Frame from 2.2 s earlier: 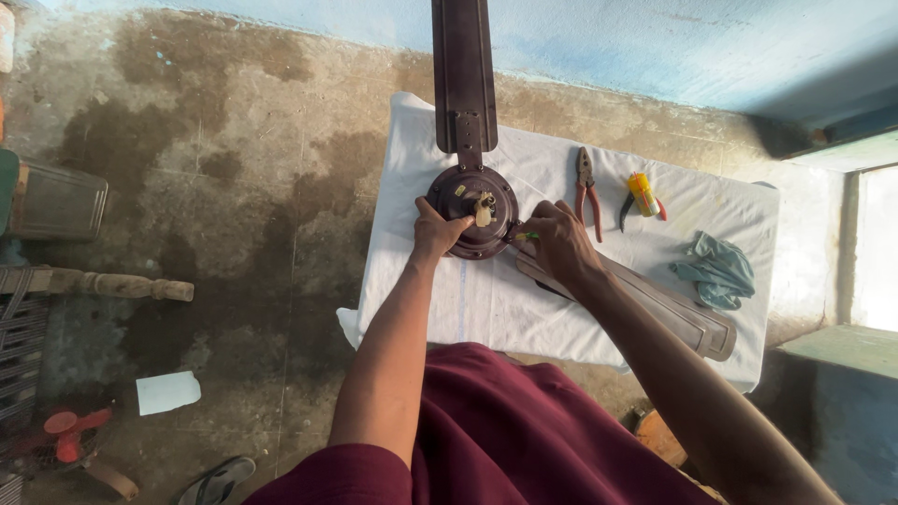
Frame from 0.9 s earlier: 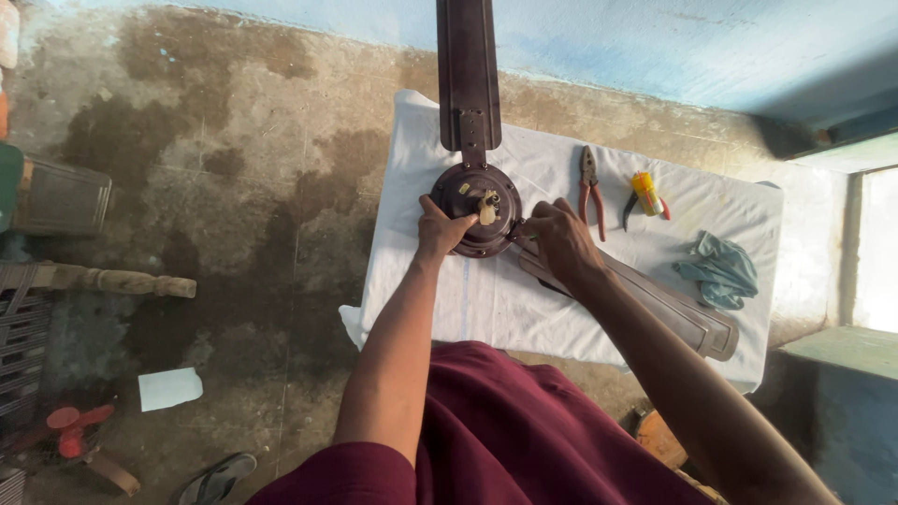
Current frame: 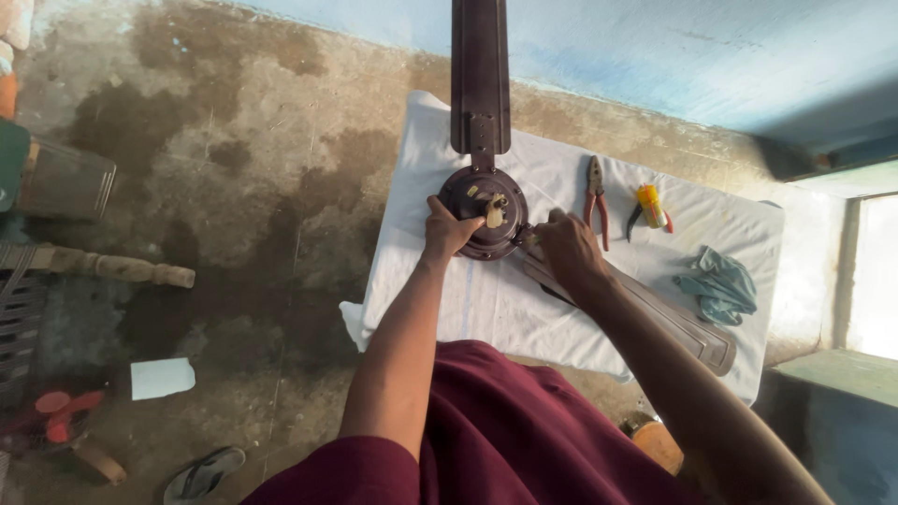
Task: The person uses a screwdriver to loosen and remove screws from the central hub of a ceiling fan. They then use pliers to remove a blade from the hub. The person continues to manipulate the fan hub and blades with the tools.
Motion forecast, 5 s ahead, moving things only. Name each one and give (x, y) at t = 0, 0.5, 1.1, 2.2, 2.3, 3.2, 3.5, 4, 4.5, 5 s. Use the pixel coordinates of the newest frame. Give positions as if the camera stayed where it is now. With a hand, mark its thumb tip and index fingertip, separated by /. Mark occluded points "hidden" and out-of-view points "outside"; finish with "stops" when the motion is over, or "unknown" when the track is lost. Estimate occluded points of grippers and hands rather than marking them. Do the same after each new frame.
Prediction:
green-handled screwdriver: (532, 237) (534, 238) (539, 243) (577, 233) (589, 230) (579, 209) (588, 211) stops
left hand: (481, 218)/(438, 199) (482, 219)/(439, 202) (482, 219)/(441, 203) (480, 223)/(434, 204) (479, 222)/(433, 201) (520, 262)/(512, 258) (526, 268)/(503, 257) (528, 261)/(513, 255) (530, 256)/(516, 247) (524, 262)/(511, 246)
right hand: (542, 237)/(533, 235) (536, 233)/(534, 230) (544, 235)/(524, 237) (573, 233)/(575, 225) (584, 230)/(586, 222) (584, 218)/(586, 205) (538, 222)/(534, 210) (530, 222)/(522, 225) (542, 244)/(534, 222) (561, 246)/(553, 230)

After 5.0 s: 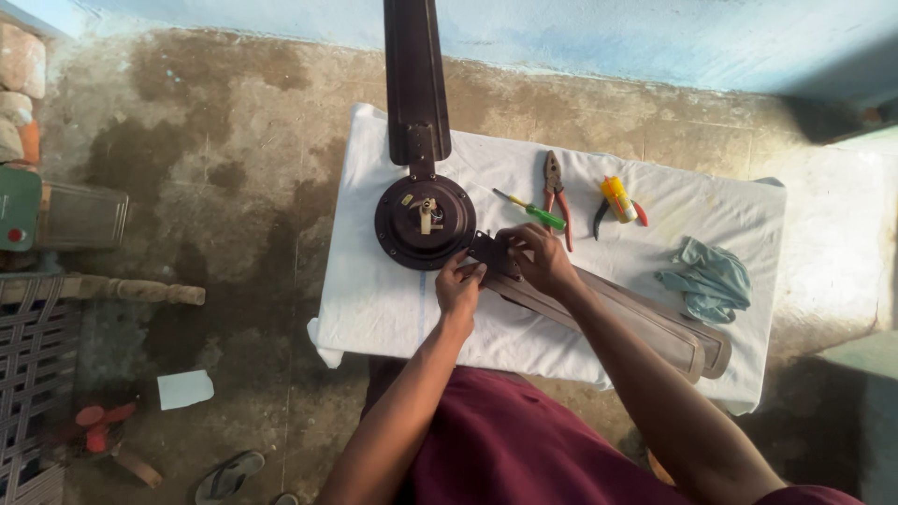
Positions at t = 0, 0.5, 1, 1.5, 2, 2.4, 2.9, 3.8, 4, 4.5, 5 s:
brown fan blade with bracket: (600, 302) (611, 308) stops
left hand: (484, 267)/(472, 250) (490, 285)/(483, 273) (485, 293)/(491, 275) (484, 292)/(476, 281) (431, 240)/(400, 228) stops
right hand: (513, 250)/(503, 234) (503, 244)/(499, 236) (487, 286)/(484, 273) (503, 270)/(502, 261) (490, 231)/(486, 225) (491, 229)/(484, 227) (488, 227)/(487, 228) (484, 232)/(501, 235) (484, 229)/(502, 246) (489, 233)/(501, 229) (491, 232)/(504, 236)

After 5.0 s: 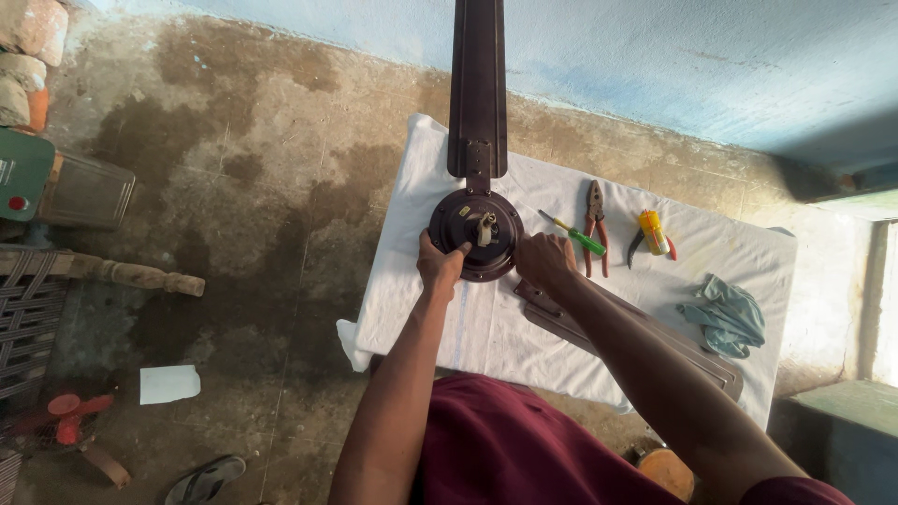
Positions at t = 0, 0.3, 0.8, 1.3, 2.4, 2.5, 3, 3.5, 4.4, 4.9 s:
right hand: (521, 248)/(532, 252) (526, 251)/(532, 252) (523, 247)/(528, 246) (524, 253)/(533, 255) (517, 246)/(527, 247) (519, 249)/(527, 251) (516, 249)/(525, 255) (519, 251)/(530, 241) (546, 245)/(546, 240) (537, 237)/(535, 233)

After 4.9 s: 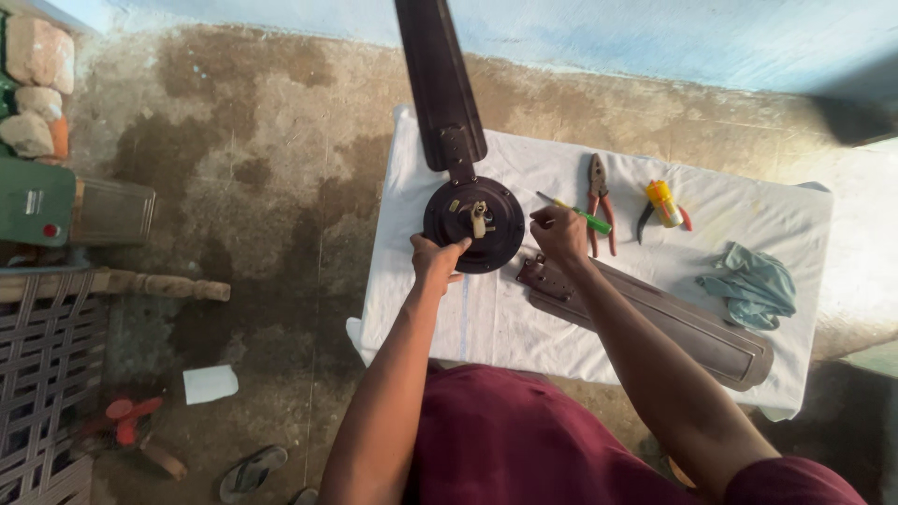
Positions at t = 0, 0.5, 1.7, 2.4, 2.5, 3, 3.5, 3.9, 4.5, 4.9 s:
right hand: (535, 220)/(533, 215) (526, 235)/(522, 229) (525, 234)/(532, 240) (520, 236)/(534, 253) (521, 239)/(534, 239) (522, 241)/(531, 248) (517, 241)/(529, 245) (517, 241)/(531, 249) stops

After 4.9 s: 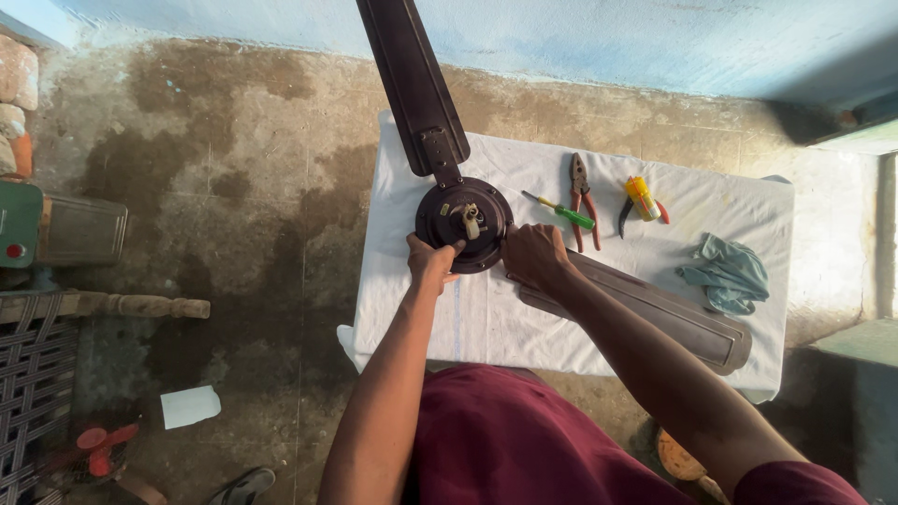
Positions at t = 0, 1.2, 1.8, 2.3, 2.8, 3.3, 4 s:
green-handled screwdriver: (558, 209) (558, 209) (558, 209) (556, 204) (550, 213) (524, 216) (521, 231)
left hand: (465, 245)/(422, 236) (464, 245)/(425, 235) (462, 244)/(424, 233) (456, 243)/(423, 227) (459, 238)/(404, 223) (459, 239)/(413, 224) (460, 242)/(413, 223)
right hand: (508, 241)/(522, 249) (511, 244)/(519, 243) (512, 242)/(517, 241) (562, 216)/(565, 202) (555, 219)/(554, 211) (535, 210)/(524, 212) (521, 222)/(541, 227)

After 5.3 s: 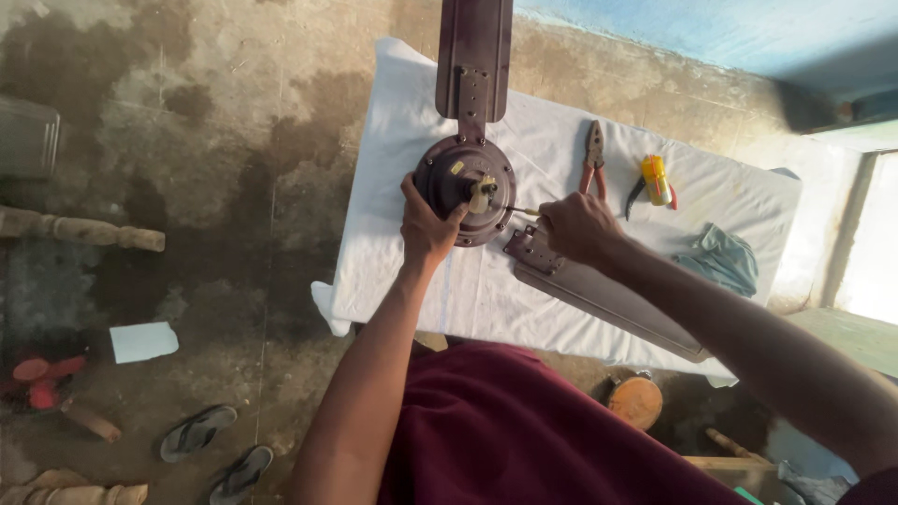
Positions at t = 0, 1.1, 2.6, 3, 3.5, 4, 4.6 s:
right hand: (550, 220)/(556, 229) (544, 224)/(537, 208) (542, 217)/(524, 216) (545, 212)/(524, 216) (537, 223)/(522, 218) (528, 224)/(547, 230) (537, 228)/(526, 222)

